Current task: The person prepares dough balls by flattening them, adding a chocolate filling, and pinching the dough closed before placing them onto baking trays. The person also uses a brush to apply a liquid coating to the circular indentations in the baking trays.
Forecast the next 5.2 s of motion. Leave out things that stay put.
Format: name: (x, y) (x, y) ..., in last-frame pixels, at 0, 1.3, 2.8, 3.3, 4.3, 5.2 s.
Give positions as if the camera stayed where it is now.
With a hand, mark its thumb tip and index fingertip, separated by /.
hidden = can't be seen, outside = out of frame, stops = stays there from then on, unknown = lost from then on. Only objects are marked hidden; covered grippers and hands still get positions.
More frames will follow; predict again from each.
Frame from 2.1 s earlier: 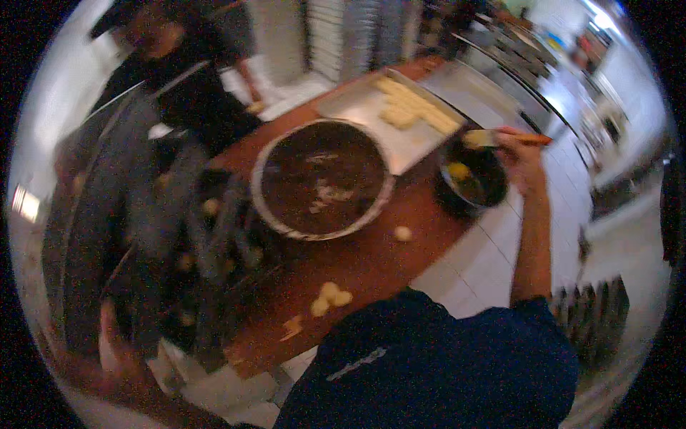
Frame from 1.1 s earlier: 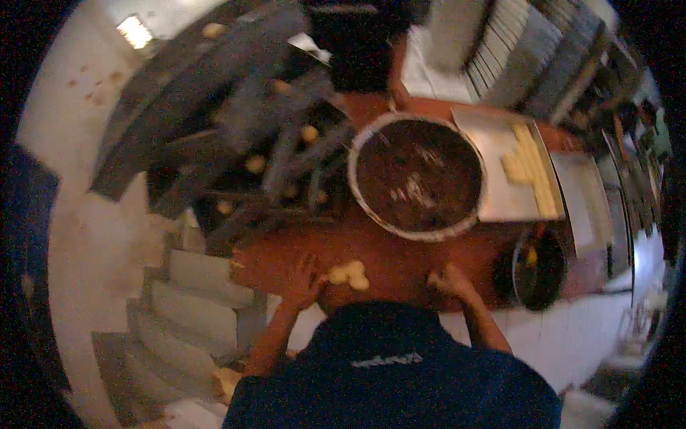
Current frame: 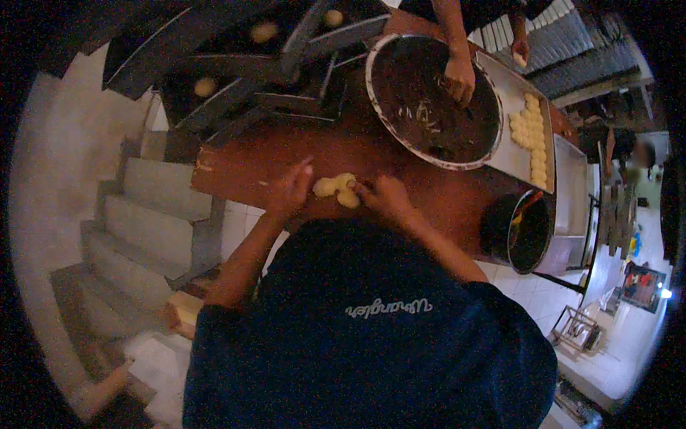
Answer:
small dough piece: (325, 187) (280, 166) (283, 146) (344, 137) (341, 160) (372, 155)
small dough piece: (348, 197) (366, 194) stops
metal filling spoon: hidden (445, 136) (418, 127) hidden hidden hidden
left hand: (309, 175)/(308, 155) (292, 173)/(277, 161) (288, 158)/(285, 149) (314, 128)/(338, 126) (328, 160)/(337, 146) (367, 165)/(361, 137)
right hand: (349, 179)/(354, 171) (452, 145)/(454, 142) (437, 136)/(426, 129) (363, 176)/(357, 155) (349, 154)/(348, 141) (371, 175)/(375, 152)

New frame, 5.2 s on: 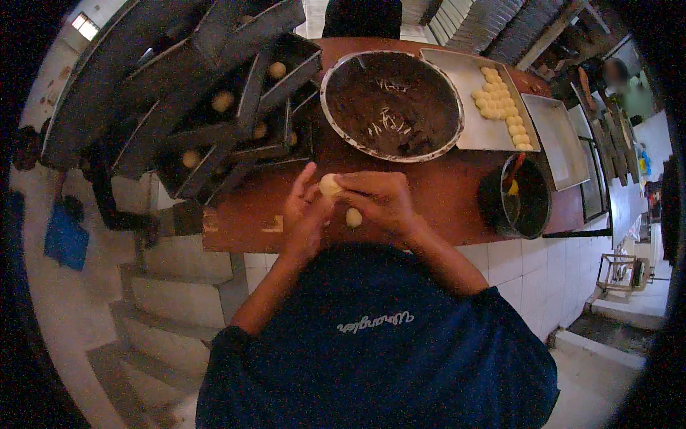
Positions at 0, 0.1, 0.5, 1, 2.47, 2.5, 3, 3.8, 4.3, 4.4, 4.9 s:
small dough piece: (331, 186) (339, 184) (352, 200) hidden outside outside hidden hidden hidden hidden hidden
small dough piece: (318, 229) (318, 229) (318, 229) (318, 229) (318, 229) (318, 229) (318, 229) (321, 197) (317, 198) (316, 199) (310, 211)
metal filling spoon: hidden hidden hidden hidden hidden hidden hidden (392, 103) (382, 109) (386, 128) (414, 160)
left hand: (331, 196)/(321, 171) (340, 199)/(334, 170) (367, 210)/(358, 197) (284, 212)/(270, 203) (298, 209)/(288, 196) (299, 207)/(289, 195) (307, 224)/(298, 205) (327, 207)/(317, 188) (328, 209)/(316, 183) (325, 209)/(315, 187) (312, 201)/(313, 191)
right hand: (338, 205)/(336, 181) (348, 195)/(346, 177) (364, 224)/(359, 202) (415, 188)/(424, 186) (235, 12)/outside outside (312, 135)/(309, 130) (392, 125)/(388, 118) (391, 118)/(391, 116) (391, 134)/(393, 131) (419, 157)/(410, 161)

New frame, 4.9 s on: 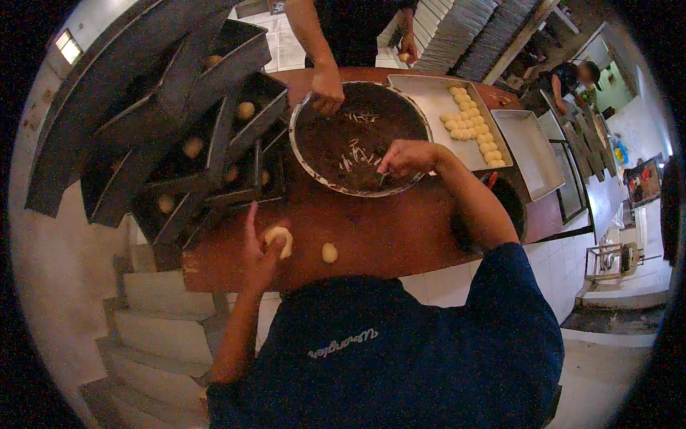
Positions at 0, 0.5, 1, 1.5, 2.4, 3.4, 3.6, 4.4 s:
small dough piece: (279, 240) (286, 231) (277, 235) (275, 218) (301, 243) (308, 242) (315, 248) (307, 258)
metal filling spoon: (383, 176) (334, 197) (343, 185) hidden hidden hidden hidden hidden
left hand: (281, 229)/(282, 218) (289, 240)/(291, 224) (281, 236)/(282, 229) (248, 212)/(269, 201) (297, 243)/(301, 224) (299, 244)/(306, 220) (308, 250)/(307, 227) (346, 246)/(345, 229)
right hand: (388, 171)/(378, 177) (359, 210)/(347, 195) (358, 184)/(344, 181) (369, 216)/(370, 207) (308, 233)/(304, 202) (319, 247)/(312, 228) (319, 249)/(315, 230) (336, 281)/(328, 261)

